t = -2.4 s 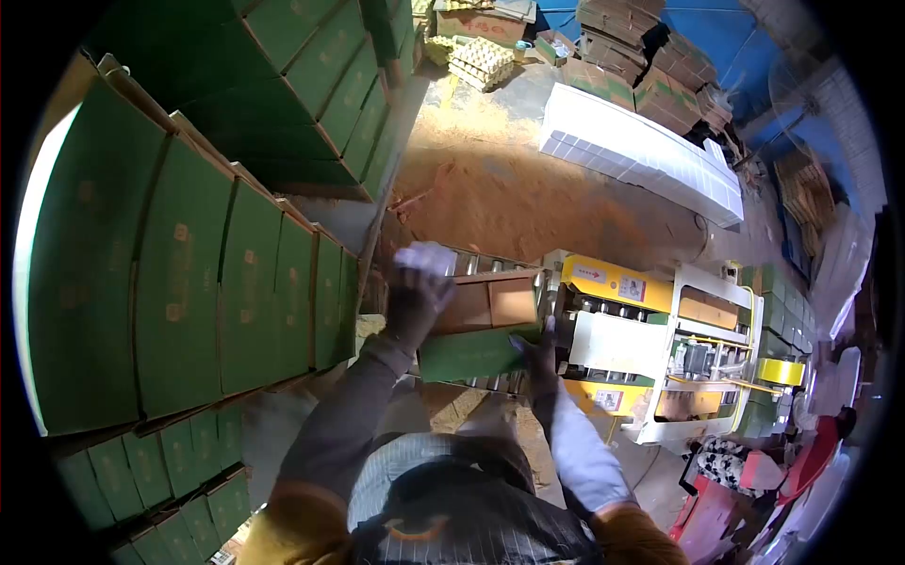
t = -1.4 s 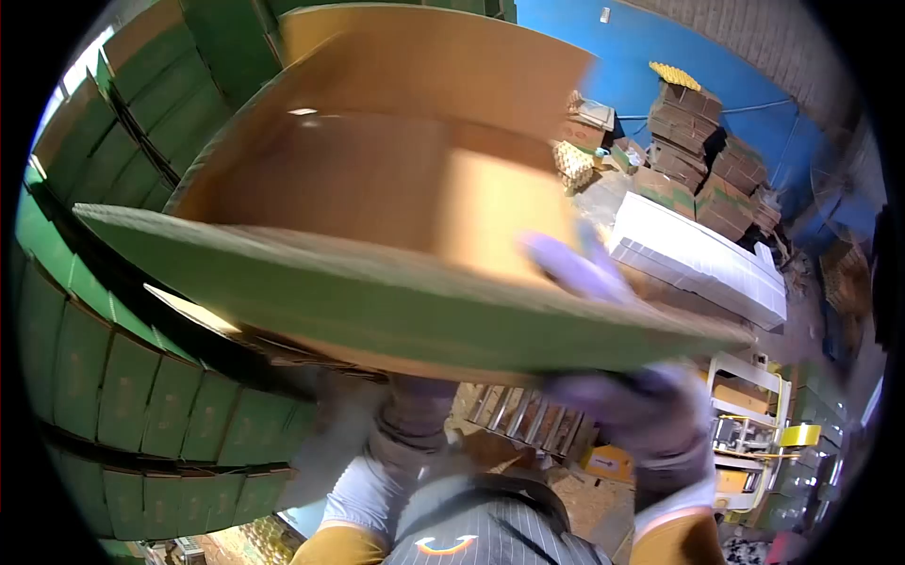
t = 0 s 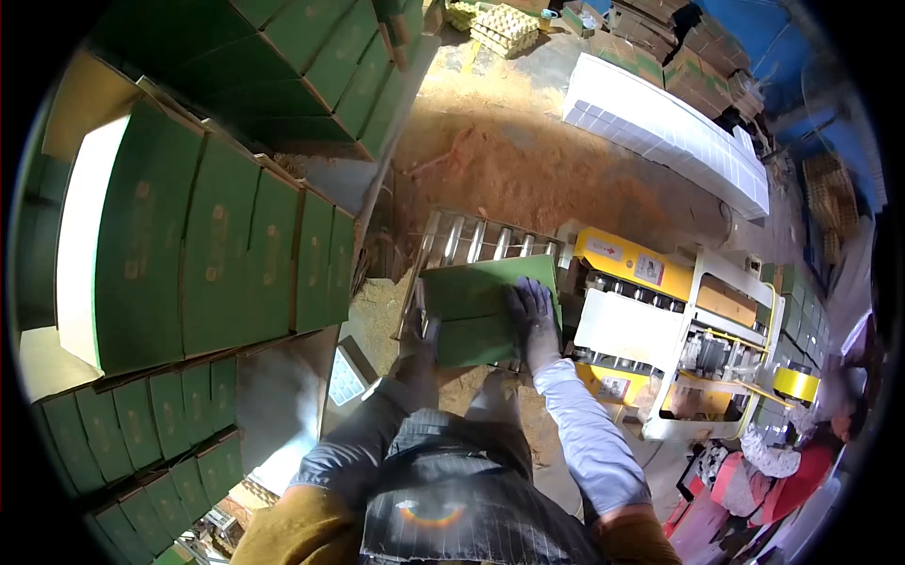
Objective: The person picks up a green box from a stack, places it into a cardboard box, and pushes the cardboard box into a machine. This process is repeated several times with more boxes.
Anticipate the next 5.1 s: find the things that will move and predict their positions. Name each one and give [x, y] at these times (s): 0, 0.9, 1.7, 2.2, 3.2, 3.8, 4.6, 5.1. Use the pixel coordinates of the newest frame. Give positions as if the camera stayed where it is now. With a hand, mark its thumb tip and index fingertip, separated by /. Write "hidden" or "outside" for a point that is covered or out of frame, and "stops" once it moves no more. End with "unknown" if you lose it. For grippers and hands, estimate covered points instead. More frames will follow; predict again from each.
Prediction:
green cardboard box: [488, 308] [487, 304] [563, 320] outside hidden hidden hidden hidden
green cardboard box: [127, 243] [127, 243] [127, 243] [112, 254] [469, 310] [465, 308] [550, 302] [587, 334]
green cardboard box: [218, 251] [218, 251] [218, 251] [218, 251] [218, 251] [218, 251] [218, 251] [259, 235]
left hand: [439, 316]/[422, 302] [441, 302]/[417, 281] [512, 300]/[503, 276] [262, 272]/[285, 235] [466, 320]/[475, 299] [429, 319]/[431, 308] [507, 284]/[507, 265] [290, 265]/[319, 234]
right hand: [519, 318]/[509, 283] [503, 344]/[513, 308] [474, 305]/[493, 251] [249, 444]/[178, 408] [507, 384]/[500, 352] [521, 374]/[518, 334] [508, 317]/[521, 277] [386, 383]/[345, 368]

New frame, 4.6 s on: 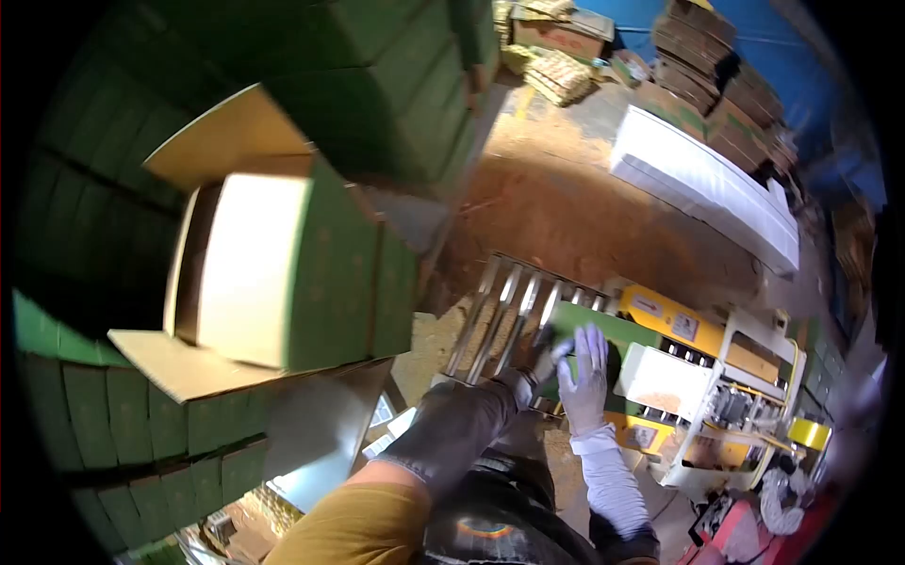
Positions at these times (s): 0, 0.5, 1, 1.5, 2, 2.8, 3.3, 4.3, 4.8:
green cardboard box: [601, 353] [655, 380] hidden hidden hidden hidden hidden hidden hidden
green cardboard box: [254, 266] [377, 268] [529, 361] [532, 348] [539, 341] [646, 362] hidden hidden hidden
green cardboard box: [353, 282] [353, 282] [353, 282] [353, 282] [353, 282] [431, 310] [531, 349] [591, 367] [591, 367]
green cardboard box: [392, 294] [392, 294] [392, 294] [392, 294] [392, 294] [392, 294] [392, 294] [331, 292] [513, 364]
left hand: [560, 333]/[559, 315] [376, 297]/[405, 271] [513, 351]/[516, 337] [490, 359]/[495, 342] [496, 342]/[496, 315] [399, 306]/[431, 291] [497, 361]/[505, 346] [403, 308]/[431, 294] [478, 362]/[477, 351]
right hand: [560, 364]/[576, 328] [484, 414]/[447, 399] [555, 413]/[538, 400] [548, 409]/[563, 372] [574, 368]/[574, 339] [524, 412]/[495, 397] [551, 406]/[573, 367] [404, 391]/[368, 355] [553, 423]/[542, 396]

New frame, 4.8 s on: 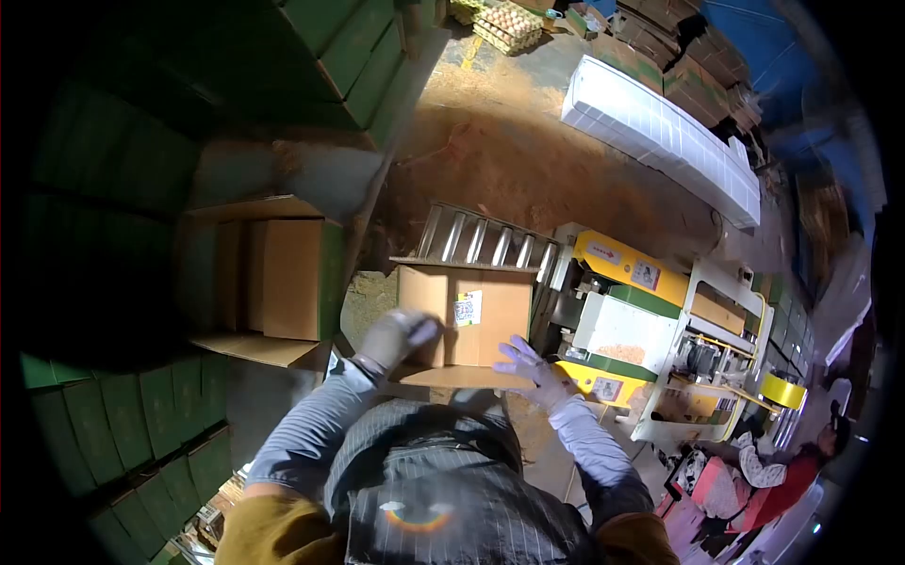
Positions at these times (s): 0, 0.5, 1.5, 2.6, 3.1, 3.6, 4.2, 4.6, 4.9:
green cardboard box: [462, 321] [468, 307] [630, 307] hidden hidden hidden hidden hidden hidden
green cardboard box: [269, 280] [269, 280] [460, 320] [491, 360] hidden hidden hidden hidden hidden
green cardboard box: hidden hidden hidden hidden [58, 381] [79, 245] [114, 248] [44, 226] [44, 226]
green cardboard box: hidden hidden hidden hidden [141, 368] [166, 239] [206, 240] [204, 228] [204, 228]
green cardboard box: hidden hidden hidden hidden [212, 349] [237, 239] [270, 237] [264, 231] [264, 231]
green cardboard box: hidden hidden hidden hidden [167, 396] [174, 326] [186, 345] [203, 324] [222, 303]
green cardboard box: hidden hidden hidden hidden [166, 406] [171, 354] hidden hidden hidden
green cardboard box: hidden hidden hidden hidden [192, 398] [200, 345] hidden hidden hidden
green cardboard box: hidden hidden hidden hidden [210, 393] [220, 344] hidden hidden hidden
left hand: [425, 321]/[423, 309] [425, 310]/[417, 284] [419, 334]/[419, 329] [373, 344]/[367, 319] [217, 407]/[207, 419] [223, 385]/[212, 373] [311, 365]/[327, 347] unknown
right hand: [512, 381]/[497, 352] [506, 322]/[496, 290] [518, 372]/[502, 355] [335, 338]/[332, 289] [155, 359]/[148, 324] [148, 290]/[158, 280] [155, 152]/[162, 128] unknown

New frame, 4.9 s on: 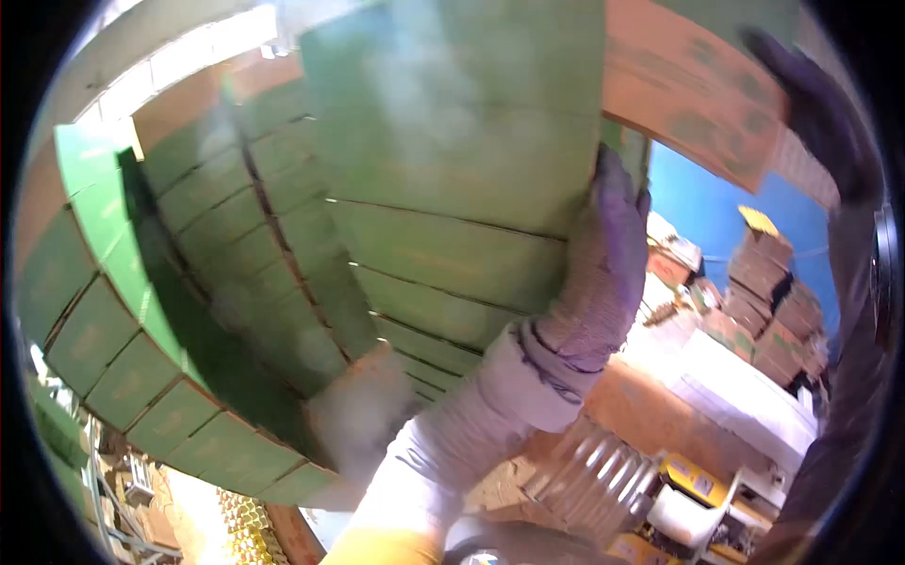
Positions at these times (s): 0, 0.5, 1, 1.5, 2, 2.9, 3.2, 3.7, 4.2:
green cardboard box: [481, 106] [619, 449] [608, 464] [646, 479] [739, 431] hidden hidden hidden hidden
green cardboard box: [452, 261] [452, 261] [452, 261] [452, 261] [517, 142] [599, 478] [606, 464] [616, 468] [738, 401]
green cardboard box: [431, 311] [431, 311] [431, 311] [431, 311] [431, 311] [431, 311] [431, 311] [431, 311] [511, 176]
green cardboard box: [514, 391] [557, 384] stops
left hand: [604, 160]/[621, 155] [563, 430]/[560, 422] [603, 438]/[610, 422] [622, 478]/[625, 474] [576, 259]/[582, 232] [588, 490]/[601, 476] [595, 470]/[603, 456] [582, 467]/[576, 450] [597, 396]/[606, 380]
right hand: [749, 22]/outside [652, 490]/[646, 476] [619, 483]/[643, 477] [638, 478]/[649, 462] [656, 166]/[647, 87] [602, 530]/[601, 517] [613, 502]/[636, 486] [627, 490]/[630, 472] [557, 302]/[574, 236]

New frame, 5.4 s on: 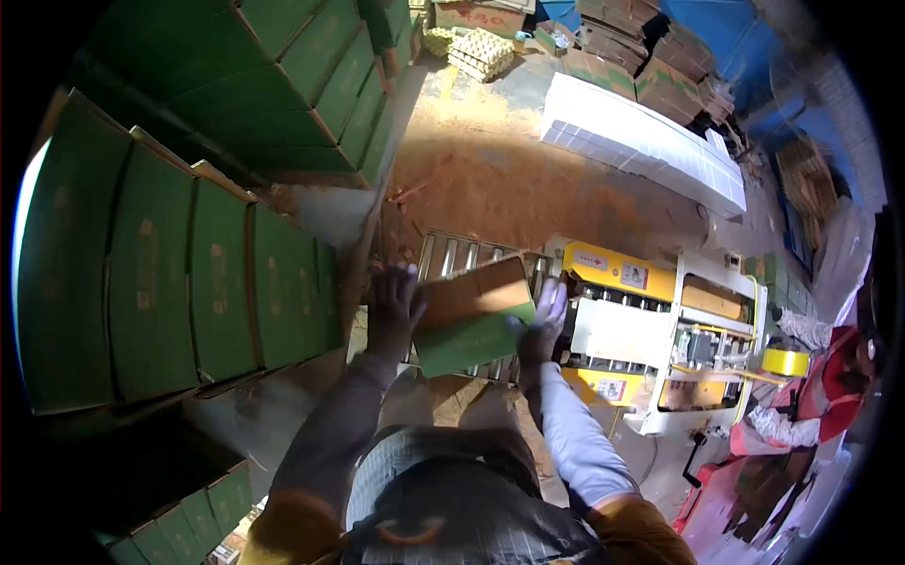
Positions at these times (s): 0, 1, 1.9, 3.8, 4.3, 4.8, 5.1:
green cardboard box: [68, 254] [248, 178] [473, 315] hidden hidden hidden hidden
green cardboard box: [150, 271] [150, 271] [150, 271] [499, 320] [535, 374] [535, 374] hidden
green cardboard box: [219, 282] [219, 282] [219, 282] [219, 282] [172, 273] [474, 326] [469, 317]
left hand: [422, 301]/[417, 271] [215, 314]/[231, 265] [428, 323]/[422, 296] [461, 311]/[456, 299] [281, 262]/[294, 231] [409, 310]/[409, 305] [445, 294]/[445, 265]
right hand: [523, 312]/[541, 287] outside/[291, 528] [516, 321]/[520, 286] [531, 332]/[524, 305] [211, 365]/[184, 359] [525, 374]/[507, 360] [510, 322]/[542, 293]

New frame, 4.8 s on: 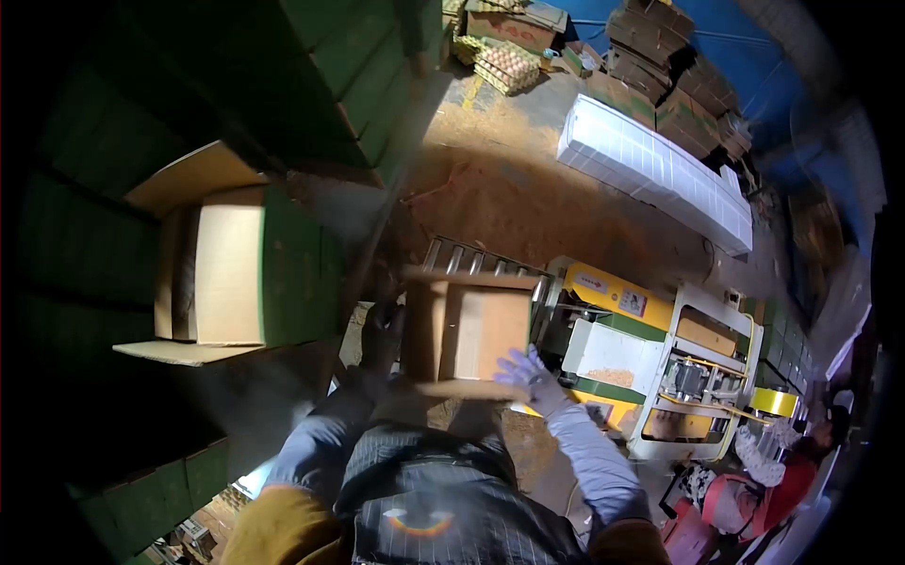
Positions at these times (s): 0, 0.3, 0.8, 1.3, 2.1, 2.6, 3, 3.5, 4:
green cardboard box: [470, 333] [466, 324] [540, 329] [557, 336] hidden hidden hidden hidden hidden
green cardboard box: [212, 268] [212, 268] [212, 268] [281, 254] [464, 317] [527, 340] [527, 340] hidden hidden
green cardboard box: [301, 275] [301, 275] [301, 275] [301, 275] [301, 275] [301, 275] [406, 295] [472, 325] [537, 327]
left hand: [408, 311]/[409, 305] [445, 298]/[449, 270] [497, 322]/[487, 299] [281, 274]/[310, 242] [431, 330]/[426, 301] [429, 313]/[438, 293] [325, 297]/[362, 281] [447, 301]/[447, 276] [496, 319]/[491, 306]
right hand: [514, 386]/[498, 370] [505, 334]/[540, 309] [520, 343]/[529, 312] [395, 366]/[354, 337] [501, 335]/[505, 302] [322, 364]/[310, 310] [476, 393]/[453, 364] [506, 343]/[541, 314] [521, 343]/[533, 309]

